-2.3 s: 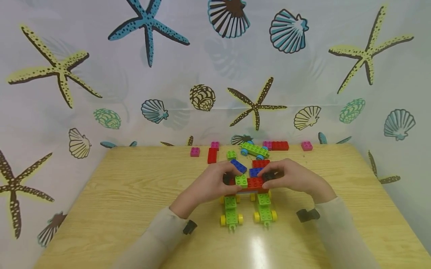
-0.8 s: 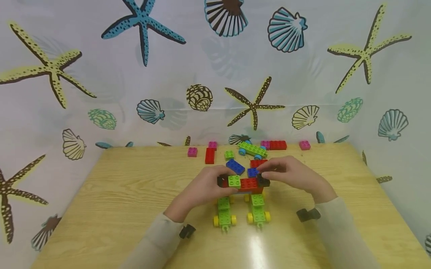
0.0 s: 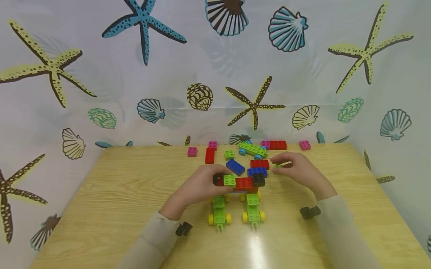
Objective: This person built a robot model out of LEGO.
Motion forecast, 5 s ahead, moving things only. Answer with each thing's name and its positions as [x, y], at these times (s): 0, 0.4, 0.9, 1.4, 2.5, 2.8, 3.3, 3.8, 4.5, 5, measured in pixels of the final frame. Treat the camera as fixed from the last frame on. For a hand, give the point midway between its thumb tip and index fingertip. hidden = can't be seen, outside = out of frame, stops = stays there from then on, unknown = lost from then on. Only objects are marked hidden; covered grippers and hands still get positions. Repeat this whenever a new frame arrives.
small lime green square brick: [279, 167] [279, 167] [278, 169] [278, 170] [271, 159] [264, 160] [246, 169] [238, 175] stops
right hand: [255, 162] [259, 163] [258, 164] [259, 166] [252, 156] [246, 157] [230, 164] [223, 171] [222, 175] [222, 175]

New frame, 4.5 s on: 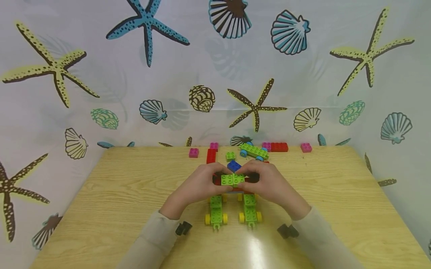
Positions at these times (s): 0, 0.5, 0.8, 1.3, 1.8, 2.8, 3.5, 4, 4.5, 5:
LEGO robot model with green wheeled feet: [234, 195] [234, 195] [233, 196] [234, 195] [234, 196] [231, 201] [233, 195] [232, 198] [225, 198] [207, 190]
small lime green square brick: [238, 179] [238, 180] [238, 180] [238, 180] [238, 180] [238, 186] [239, 181] [238, 183] [230, 183] [212, 176]
left hand: [221, 178] [221, 178] [221, 178] [220, 178] [221, 179] [203, 185] [205, 181] [204, 183] [197, 184] [183, 175]
right hand: [223, 176] [223, 176] [223, 177] [223, 175] [223, 177] [227, 184] [229, 179] [231, 180] [238, 172] [243, 168]

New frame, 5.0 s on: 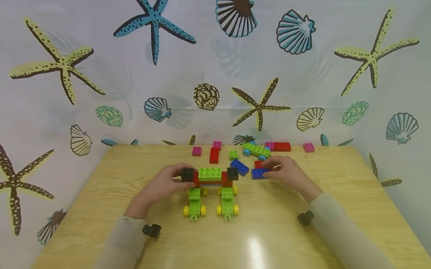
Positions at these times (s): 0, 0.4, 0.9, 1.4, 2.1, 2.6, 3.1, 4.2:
blue rectangular brick: [261, 173] [262, 174] [263, 175] [264, 176] [252, 162] [234, 155] [215, 162] [207, 168]
right hand: [246, 166] [250, 168] [252, 171] [254, 171] [244, 159] [228, 154] [210, 159] [203, 165]

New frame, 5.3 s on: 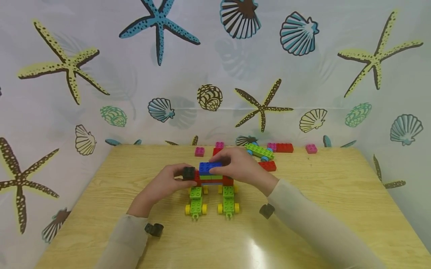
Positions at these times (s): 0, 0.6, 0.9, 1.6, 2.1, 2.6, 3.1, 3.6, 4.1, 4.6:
LEGO robot model with green wheeled feet: [212, 188] [212, 188] [212, 188] [209, 186] [201, 184] [201, 184] [201, 185] [201, 185] [202, 185] [207, 185]
small lime green square brick: [217, 177] [216, 178] [217, 178] [214, 177] [206, 174] [205, 175] [206, 174] [206, 174] [207, 174] [212, 174]
blue rectangular brick: [211, 168] [210, 169] [211, 169] [208, 168] [200, 166] [199, 166] [200, 166] [200, 165] [201, 166] [205, 167]
blue rectangular brick: [243, 169] [243, 169] [243, 169] [243, 169] [243, 169] [242, 168] [242, 168] [244, 167] [246, 159] [249, 154]
left hand: [189, 172] [189, 172] [188, 172] [186, 171] [180, 170] [179, 170] [180, 170] [179, 169] [180, 170] [185, 170]
right hand: [199, 164] [199, 165] [199, 165] [225, 156] [234, 161] [231, 165] [230, 166] [232, 164] [236, 158] [238, 154]

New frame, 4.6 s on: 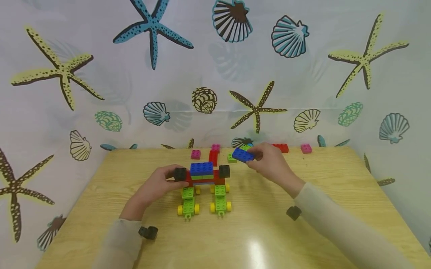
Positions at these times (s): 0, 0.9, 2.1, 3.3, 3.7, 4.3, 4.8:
LEGO robot model with green wheeled feet: [203, 187] [228, 191] [241, 191] stops
small lime green square brick: [208, 176] [234, 181] [247, 182] stops
blue rectangular brick: [201, 169] [228, 172] [242, 178] stops
blue rectangular brick: [243, 155] [241, 159] [243, 169] stops
left hand: [181, 173] [202, 176] [214, 176] stops
right hand: [234, 155] [234, 157] [235, 164] [227, 163] [227, 164] [227, 164] [233, 163]

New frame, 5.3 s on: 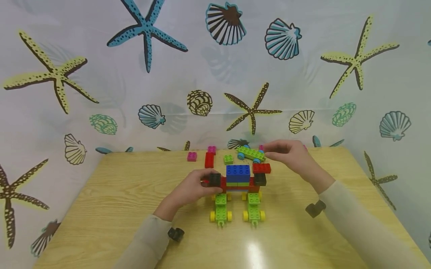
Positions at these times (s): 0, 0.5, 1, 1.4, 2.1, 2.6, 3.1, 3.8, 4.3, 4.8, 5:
red rectangular brick: [261, 168] [261, 168] [261, 168] [262, 168] [262, 168] [264, 164] [263, 159] [259, 156] [254, 160] [250, 165] [250, 166]
right hand: [248, 150] [254, 156] [250, 161] [250, 163] [251, 164] [252, 162] [252, 157] [249, 154] [244, 156] [241, 162] [241, 162]

